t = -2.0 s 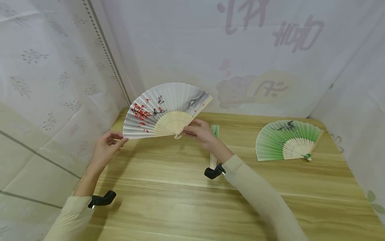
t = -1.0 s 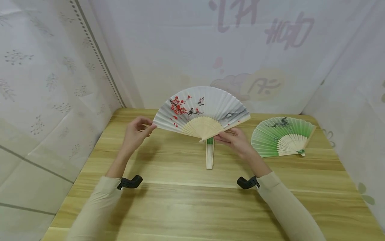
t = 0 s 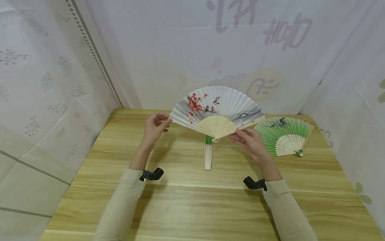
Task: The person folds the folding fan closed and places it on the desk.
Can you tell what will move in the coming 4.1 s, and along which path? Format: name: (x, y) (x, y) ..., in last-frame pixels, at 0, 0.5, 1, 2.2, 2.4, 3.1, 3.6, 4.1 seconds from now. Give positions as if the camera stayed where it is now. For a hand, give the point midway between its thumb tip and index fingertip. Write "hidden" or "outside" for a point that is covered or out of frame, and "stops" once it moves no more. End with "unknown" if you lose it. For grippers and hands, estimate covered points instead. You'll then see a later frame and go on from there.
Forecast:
white folding fan with red blossoms: (217, 112) (215, 110) (214, 112) (213, 117) (213, 118) (212, 122) (211, 124) (211, 126)
left hand: (164, 119) (163, 116) (163, 115) (171, 111) (172, 111) (180, 109) (184, 109) (188, 109)
right hand: (232, 131) (230, 130) (227, 128) (224, 129) (223, 130) (220, 132) (217, 133) (215, 135)

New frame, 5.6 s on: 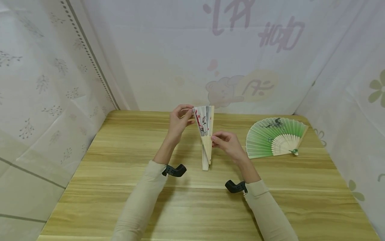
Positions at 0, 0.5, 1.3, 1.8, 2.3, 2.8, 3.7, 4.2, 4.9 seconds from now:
white folding fan with red blossoms: (205, 130) (204, 132) (203, 134) (204, 135) stops
left hand: (188, 109) (191, 112) (192, 114) (194, 116) (194, 119) (194, 119) (195, 119) (196, 122) (198, 136)

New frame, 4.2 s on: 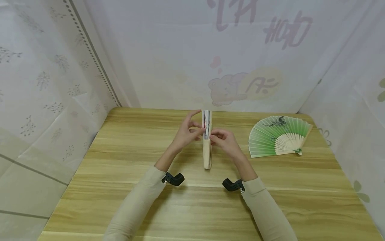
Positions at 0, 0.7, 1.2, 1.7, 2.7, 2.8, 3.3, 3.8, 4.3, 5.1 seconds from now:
white folding fan with red blossoms: (207, 137) (207, 137) (202, 137) (196, 139) (187, 141) (186, 142) (183, 144) (183, 145) (182, 147) (180, 148)
left hand: (198, 120) (200, 134) (195, 134) (188, 138) (179, 143) (179, 143) (176, 144) (175, 145) (173, 147) (170, 145)
right hand: (204, 136) (205, 134) (199, 140) (192, 141) (184, 143) (183, 144) (180, 146) (180, 147) (178, 149) (184, 146)

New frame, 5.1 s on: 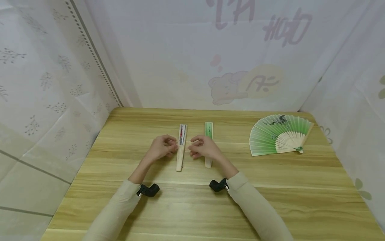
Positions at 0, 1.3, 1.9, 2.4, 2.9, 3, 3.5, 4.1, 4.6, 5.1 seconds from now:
left hand: (172, 144) (193, 138) (209, 139) (231, 148) (245, 155) (246, 156) (251, 155) stops
right hand: (185, 145) (215, 140) (233, 139) (252, 138) (262, 139) (263, 139) (272, 137) (287, 136) (298, 135) (307, 135)

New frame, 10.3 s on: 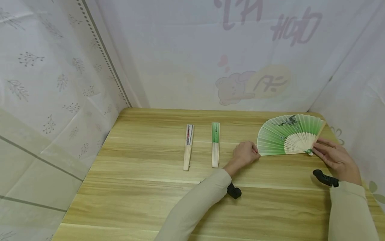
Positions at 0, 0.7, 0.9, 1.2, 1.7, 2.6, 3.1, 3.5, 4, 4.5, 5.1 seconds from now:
green folding fan with dark branch design: (290, 134) (290, 133) (290, 133) (290, 133) (290, 132) (274, 112) (252, 113) (235, 119) (227, 122) (221, 124) (219, 122)
left hand: (255, 156) (254, 154) (254, 153) (254, 153) (254, 151) (227, 127) (203, 124) (186, 125) (178, 127) (171, 127) (169, 124)
right hand: (314, 142) (315, 142) (315, 143) (315, 142) (315, 142) (290, 126) (265, 129) (246, 136) (238, 138) (235, 138) (234, 137)

